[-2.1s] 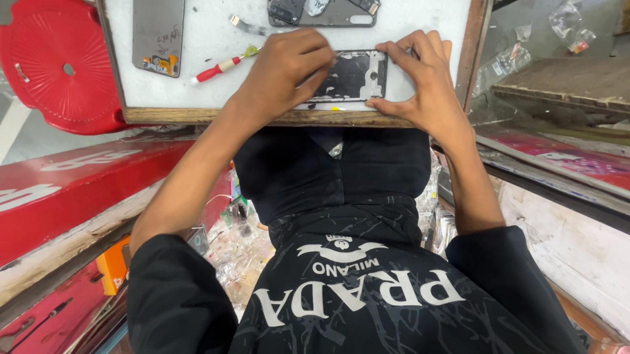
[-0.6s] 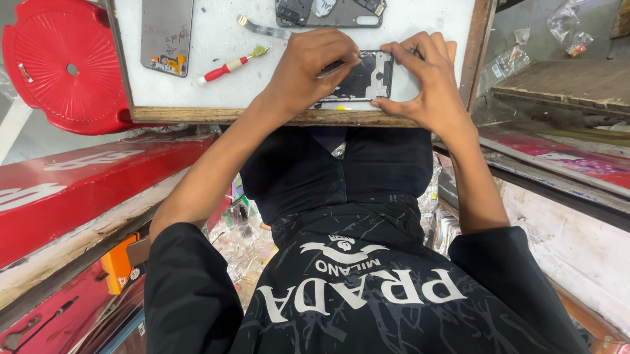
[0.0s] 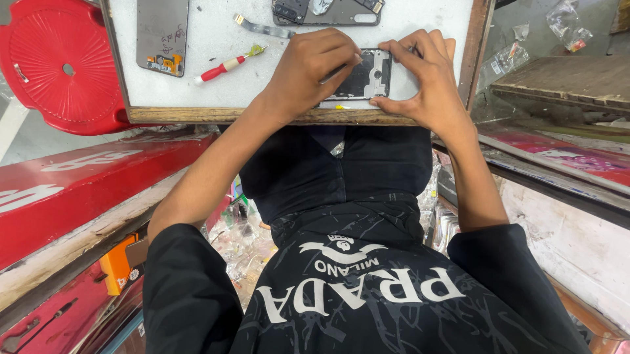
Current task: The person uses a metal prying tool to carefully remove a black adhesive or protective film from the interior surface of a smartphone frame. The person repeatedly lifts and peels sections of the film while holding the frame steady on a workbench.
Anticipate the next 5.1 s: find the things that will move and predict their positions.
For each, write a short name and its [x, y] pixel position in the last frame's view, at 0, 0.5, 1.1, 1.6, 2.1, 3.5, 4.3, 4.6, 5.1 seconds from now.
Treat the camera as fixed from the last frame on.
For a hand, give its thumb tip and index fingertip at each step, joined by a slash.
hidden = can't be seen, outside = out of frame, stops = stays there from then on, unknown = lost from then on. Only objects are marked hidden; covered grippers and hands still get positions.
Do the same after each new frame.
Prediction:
black smartphone frame: [346, 75] [344, 75] [335, 80] [334, 83] [337, 76] [334, 49] [323, 84] stops
flat metal prying tool: [333, 73] [266, 81] [359, 44] [360, 48] [301, 59] [243, 88] [265, 75] [274, 66] [285, 66]
left hand: [356, 67]/[353, 60] [287, 67]/[283, 60] [378, 48]/[370, 45] [371, 51]/[368, 49] [315, 60]/[312, 58] [268, 66]/[266, 70] [283, 60]/[280, 61] [292, 50]/[287, 50] [298, 48]/[294, 46]
right hand: [376, 107]/[384, 48] [380, 106]/[386, 50] [343, 117]/[347, 84] [346, 117]/[347, 85] [350, 118]/[345, 88] [340, 57]/[352, 20] [329, 86]/[338, 59] [309, 162]/[314, 71] [319, 144]/[308, 70]

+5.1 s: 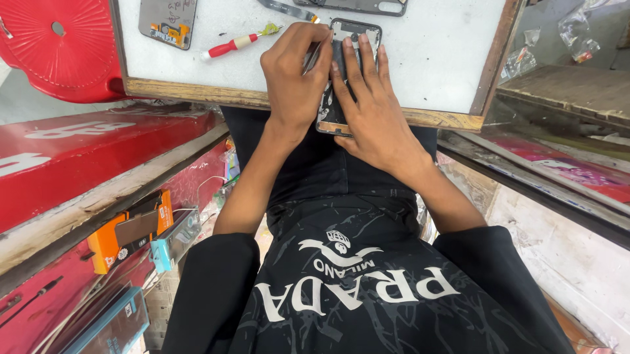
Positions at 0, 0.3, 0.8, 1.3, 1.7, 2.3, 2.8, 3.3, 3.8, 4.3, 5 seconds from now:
black smartphone frame: [348, 77] [351, 77] [355, 81] [353, 86] [353, 86] [353, 88] stops
flat metal prying tool: [313, 55] [304, 45] [316, 42] [338, 44] [321, 44] [251, 37] [296, 53] [298, 66] [300, 53] [335, 57] [339, 52]
left hand: [329, 37]/[326, 34] [326, 32]/[323, 30] [337, 37]/[331, 30] [356, 47]/[354, 41] [340, 40]/[339, 30] [294, 33]/[289, 23] [321, 43]/[323, 29] [319, 54]/[318, 46] [325, 48]/[326, 40] [350, 53]/[351, 43] [348, 57]/[349, 47]
right hand: [334, 139]/[333, 61] [344, 141]/[333, 67] [338, 136]/[333, 70] [346, 143]/[332, 78] [343, 144]/[330, 76] [355, 150]/[332, 88] [351, 146]/[329, 86] [354, 146]/[329, 88] stops

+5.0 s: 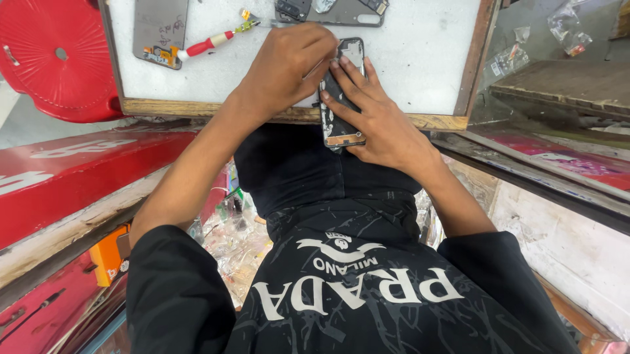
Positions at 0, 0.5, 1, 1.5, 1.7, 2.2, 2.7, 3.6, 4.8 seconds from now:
flat metal prying tool: [320, 56] [322, 54] [320, 64] [322, 56] [321, 55] [330, 66] [331, 63] [311, 63] [225, 43]
left hand: [331, 60]/[330, 51] [347, 53]/[342, 49] [346, 51]/[342, 42] [346, 55]/[345, 48] [346, 55]/[343, 48] [352, 51]/[348, 44] [354, 53]/[352, 43] [326, 48]/[327, 38] [270, 57]/[261, 62]
right hand: [349, 148]/[318, 95] [349, 148]/[319, 93] [346, 146]/[322, 100] [348, 145]/[320, 95] [348, 145]/[319, 95] [342, 144]/[329, 102] [345, 141]/[329, 98] [335, 144]/[320, 94] [388, 17]/[398, 20]

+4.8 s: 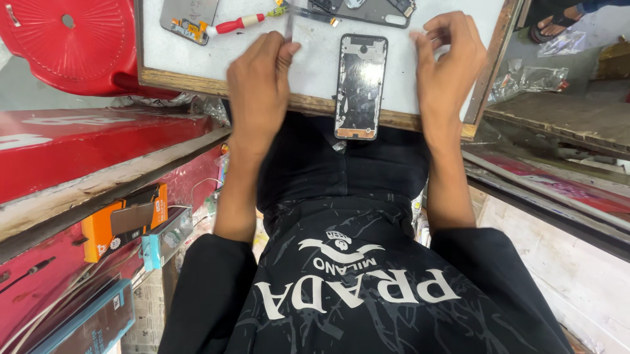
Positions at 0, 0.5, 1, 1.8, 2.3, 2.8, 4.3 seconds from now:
black smartphone frame: [360, 87] [356, 94] [370, 86] [444, 73] [427, 73] [390, 82] [390, 91]
flat metal prying tool: [289, 25] [291, 39] stops
right hand: [419, 25]/[429, 30] [343, 88]/[389, 45] [380, 61]/[382, 47] [495, 35]/[470, 32] [476, 39]/[455, 24] [463, 46]/[403, 25] [469, 97]/[393, 55]

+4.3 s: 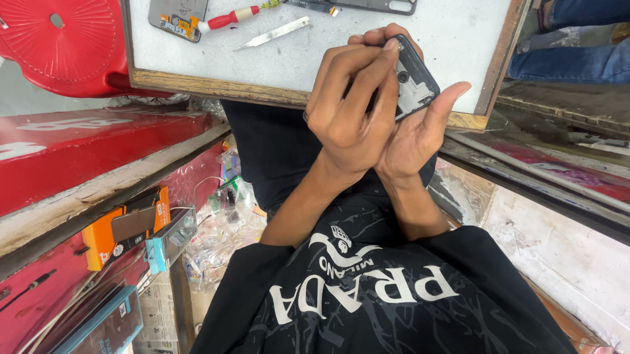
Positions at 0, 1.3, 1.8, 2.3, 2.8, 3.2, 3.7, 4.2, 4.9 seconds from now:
black smartphone frame: [386, 87] [386, 87] [384, 86] [380, 85] [380, 86] [369, 88] stops
left hand: [395, 66]/[394, 45] [399, 75]/[400, 53] [398, 73]/[401, 58] [393, 73]/[397, 59] [394, 81]/[396, 72] [408, 93]/[416, 73] [398, 98]/[417, 79] [411, 98]/[411, 84] [407, 97]/[411, 88]
right hand: [471, 91]/[389, 47] [473, 89]/[393, 48] [467, 88]/[394, 44] [463, 84]/[395, 41] [461, 84]/[387, 44] [466, 74]/[383, 43] [467, 71]/[383, 32] [461, 74]/[381, 40] [461, 74]/[377, 40]

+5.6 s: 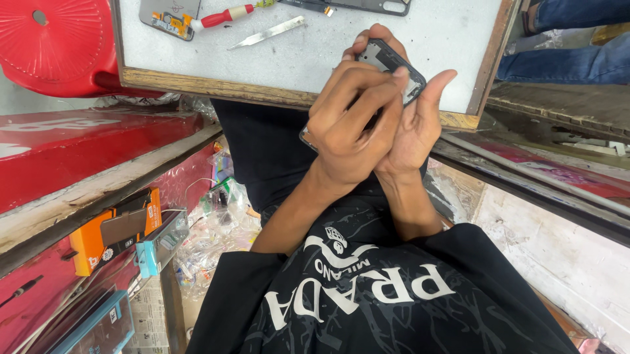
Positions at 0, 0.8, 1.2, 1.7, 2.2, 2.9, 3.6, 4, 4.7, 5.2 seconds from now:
left hand: [399, 88]/[399, 82] [399, 85]/[394, 82] [402, 101]/[404, 90] [390, 90]/[388, 84] [390, 89]/[388, 85] [378, 83]/[378, 74] [369, 79]/[369, 72] [373, 88]/[374, 76] [362, 71]/[359, 64] [375, 85]/[374, 77]
right hand: [456, 72]/[375, 44] [450, 72]/[369, 46] [451, 74]/[366, 45] [452, 73]/[368, 46] [448, 75]/[363, 49] [449, 77]/[363, 52] [447, 80]/[362, 53] [442, 78]/[361, 51] stops

